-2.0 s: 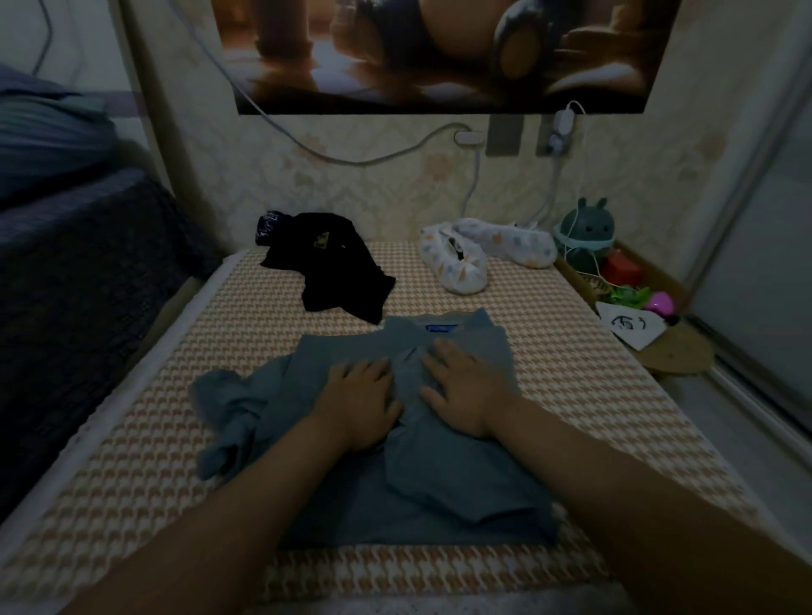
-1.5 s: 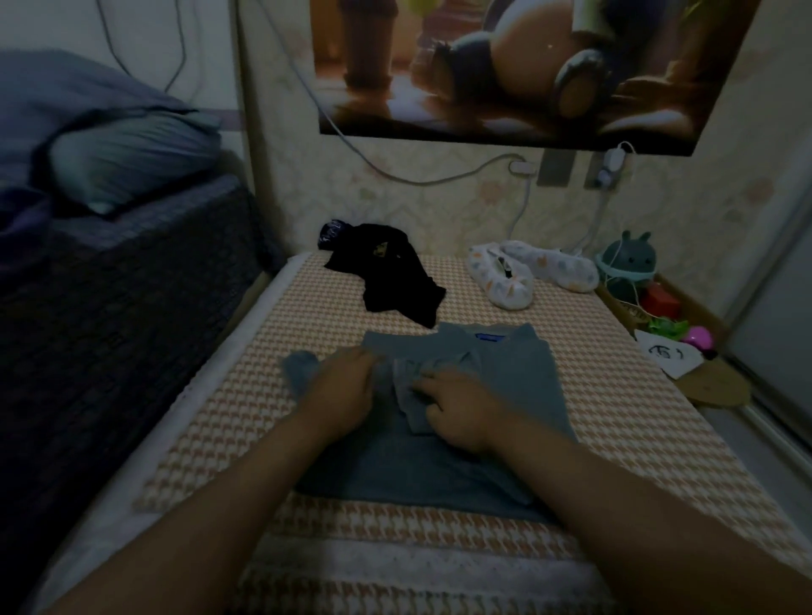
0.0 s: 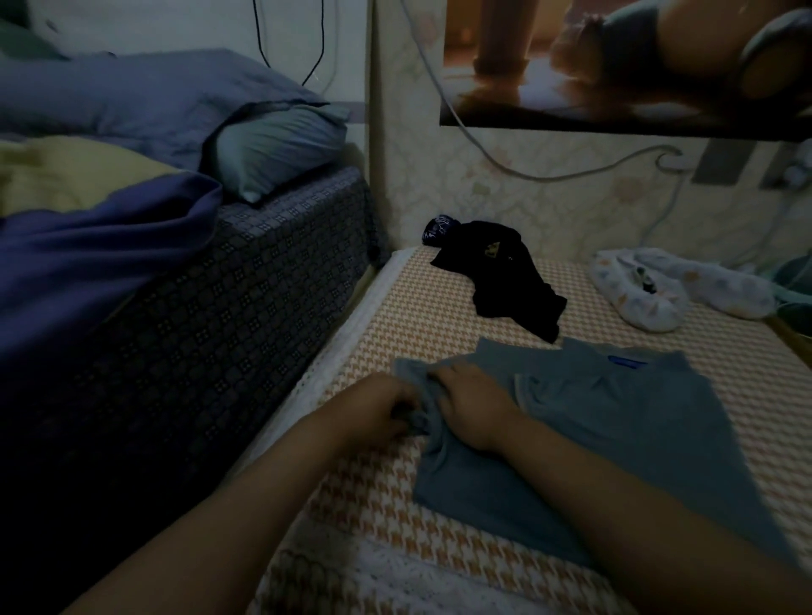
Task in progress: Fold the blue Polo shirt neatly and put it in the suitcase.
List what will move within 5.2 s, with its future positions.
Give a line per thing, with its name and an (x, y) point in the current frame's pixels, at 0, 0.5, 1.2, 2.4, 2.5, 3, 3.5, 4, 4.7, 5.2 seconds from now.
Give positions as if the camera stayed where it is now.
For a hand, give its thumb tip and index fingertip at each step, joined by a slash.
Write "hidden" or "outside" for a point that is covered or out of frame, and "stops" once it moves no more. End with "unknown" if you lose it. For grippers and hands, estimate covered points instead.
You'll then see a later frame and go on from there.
blue polo shirt: (577, 444) (568, 433) (589, 468) (685, 472) (683, 470) (673, 475) (706, 469) (705, 481) (640, 473) (662, 470)
left hand: (417, 428)/(412, 422) (378, 383)/(374, 397) (497, 482)/(476, 478) (754, 520)/(693, 504) (763, 529)/(726, 539) (671, 471)/(653, 415) (650, 563)/(653, 532) (657, 496)/(636, 516) (616, 401)/(595, 353) (667, 489)/(642, 416)
right hand: (434, 387)/(430, 372) (410, 389)/(376, 342) (533, 427)/(519, 428) (705, 397)/(691, 395) (708, 429)/(685, 419) (681, 401)/(669, 391) (717, 597)/(662, 497) (745, 532)/(758, 565) (644, 428)/(649, 383) (654, 475)/(650, 419)

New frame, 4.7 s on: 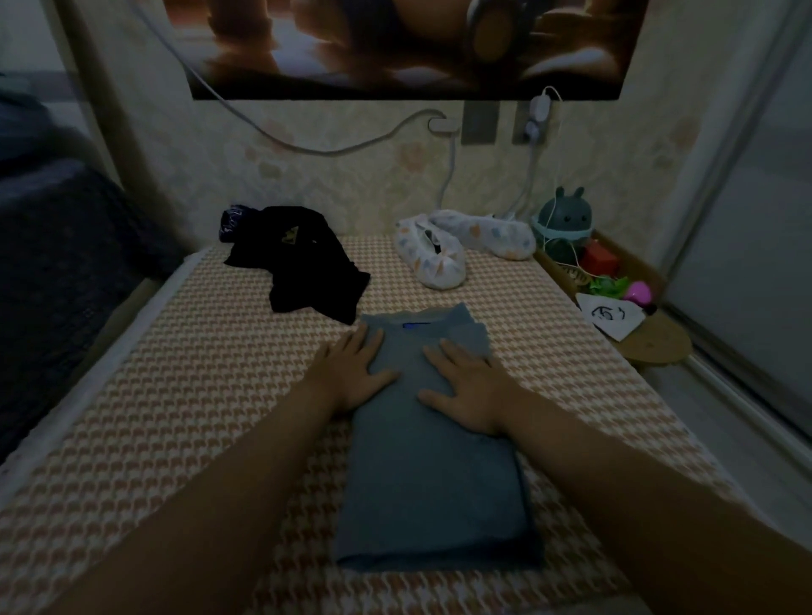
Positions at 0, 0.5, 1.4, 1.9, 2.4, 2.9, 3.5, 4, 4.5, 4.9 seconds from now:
blue polo shirt: (429, 434) (429, 431) (432, 419) (441, 396) (431, 391) (436, 392) (462, 391) (437, 394) (445, 426) (504, 434)
left hand: (401, 370)/(382, 326) (427, 451)/(411, 382) (374, 479)/(377, 482) (457, 429)/(458, 391) (435, 469)/(440, 388) (397, 420)/(391, 417) (430, 366)/(430, 352) (420, 371)/(400, 342) (431, 381)/(394, 366) (488, 385)/(489, 343)
right hand: (418, 392)/(426, 345) (420, 439)/(419, 383) (495, 469)/(477, 479) (470, 378)/(479, 376) (443, 449)/(429, 389) (484, 430)/(498, 427) (489, 356)/(493, 338) (444, 378)/(448, 343) (448, 410)/(471, 393) (493, 443)/(496, 397)

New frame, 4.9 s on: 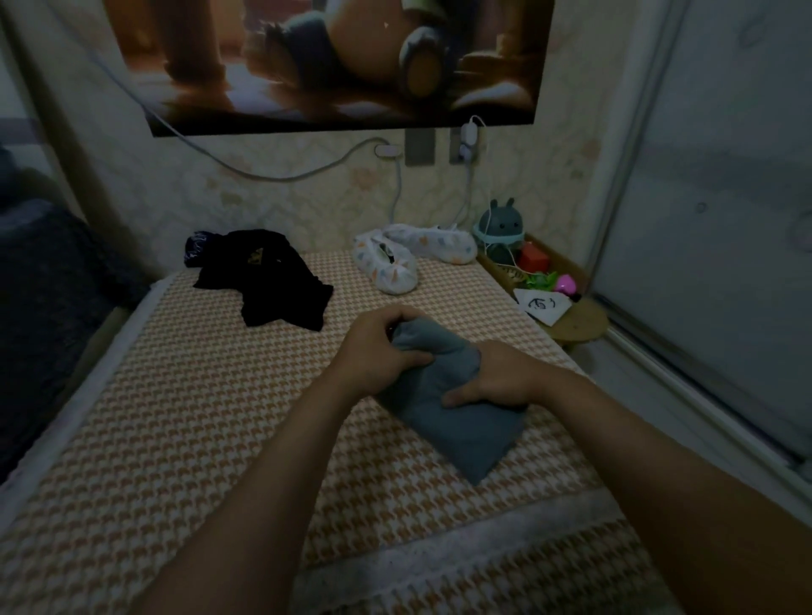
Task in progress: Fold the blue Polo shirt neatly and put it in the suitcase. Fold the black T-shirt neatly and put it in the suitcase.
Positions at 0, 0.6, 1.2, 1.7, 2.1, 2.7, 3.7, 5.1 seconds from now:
blue polo shirt: (447, 396) (513, 431) (509, 429) (625, 417) outside outside outside hidden
left hand: (431, 359)/(429, 326) (509, 422)/(482, 428) (505, 481)/(501, 390) (612, 424)/(613, 403) outside outside outside (487, 329)/(482, 317)
right hand: (439, 403)/(442, 371) (522, 459)/(522, 422) (519, 470)/(510, 388) (646, 441)/(631, 402) outside outside outside (504, 340)/(503, 330)

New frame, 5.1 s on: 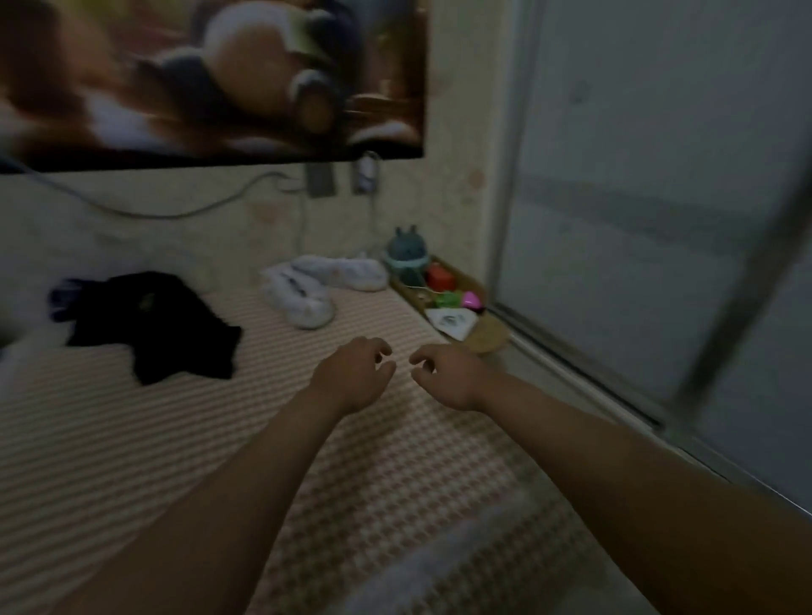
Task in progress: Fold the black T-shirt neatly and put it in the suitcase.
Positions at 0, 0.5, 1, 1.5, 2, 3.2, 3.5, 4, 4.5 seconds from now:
black Superman T-shirt: (162, 326) (162, 326) (163, 328) (182, 390) (157, 442) (161, 467) (175, 505) (208, 467) (202, 468)
left hand: (395, 360)/(390, 348) (178, 380)/(171, 358) (173, 388)/(159, 354) (155, 402)/(162, 408) (88, 488)/(61, 398) (56, 571)/(24, 593) (124, 501)/(113, 518) (149, 491)/(147, 464) (56, 500)/(47, 492)
right hand: (411, 368)/(410, 358) (198, 382)/(194, 349) (210, 365)/(209, 365) (195, 369)/(187, 374) (182, 458)/(169, 462) (243, 442)/(233, 432) (214, 440)/(216, 421) (316, 392)/(327, 333) (288, 462)/(269, 440)

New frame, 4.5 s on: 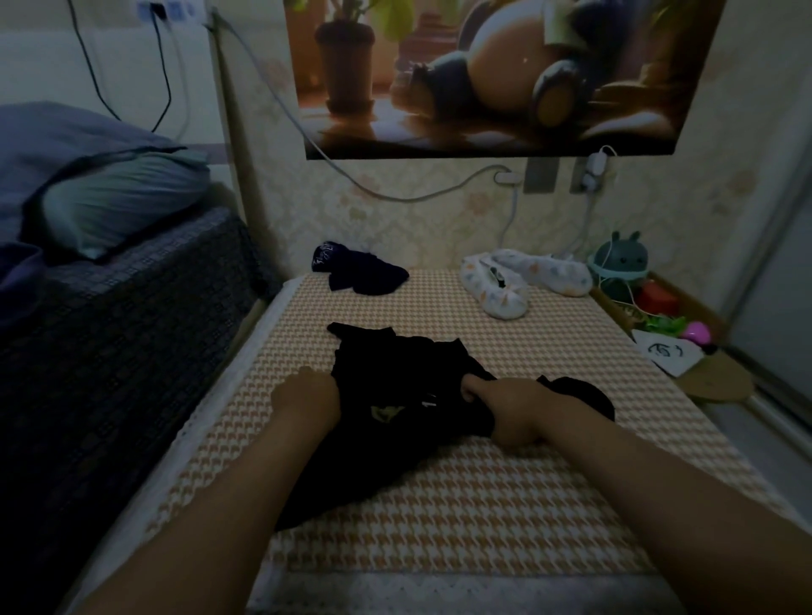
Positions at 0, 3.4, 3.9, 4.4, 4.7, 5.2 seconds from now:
black Superman T-shirt: (400, 412) (372, 462) (436, 426) (428, 402) (432, 411) (433, 409)
left hand: (321, 394)/(315, 386) (323, 379)/(344, 374) (378, 372)/(368, 337) (336, 303)/(333, 296) (364, 353)/(351, 327) (476, 421)/(447, 419)
right hand: (483, 434)/(470, 408) (405, 373)/(392, 363) (520, 349)/(523, 354) (425, 356)/(421, 334) (430, 361)/(427, 341) (470, 414)/(479, 414)

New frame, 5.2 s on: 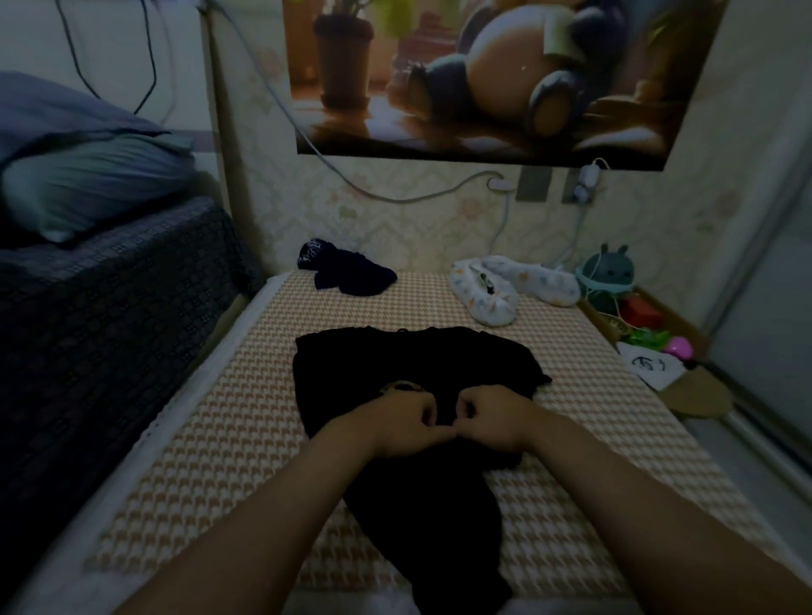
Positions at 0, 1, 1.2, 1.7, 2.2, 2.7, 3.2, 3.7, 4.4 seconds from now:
black Superman T-shirt: (416, 418) (410, 394) (416, 389) (408, 391) (424, 407) (410, 439) (425, 433) (436, 434) (444, 431)
left hand: (461, 432)/(431, 430) (455, 473)/(467, 450) (388, 367)/(387, 354) (389, 402)/(394, 373) (409, 425)/(391, 442) (528, 527)/(509, 464) (534, 465)/(538, 469) (507, 369)/(514, 373) (459, 337)/(459, 321)
right hand: (454, 425)/(464, 425) (459, 405)/(454, 399) (468, 428)/(456, 390) (458, 386)/(452, 382) (486, 444)/(481, 438) (552, 403)/(543, 401) (573, 373)/(578, 377) (546, 357)/(540, 354) (515, 347)/(518, 329)

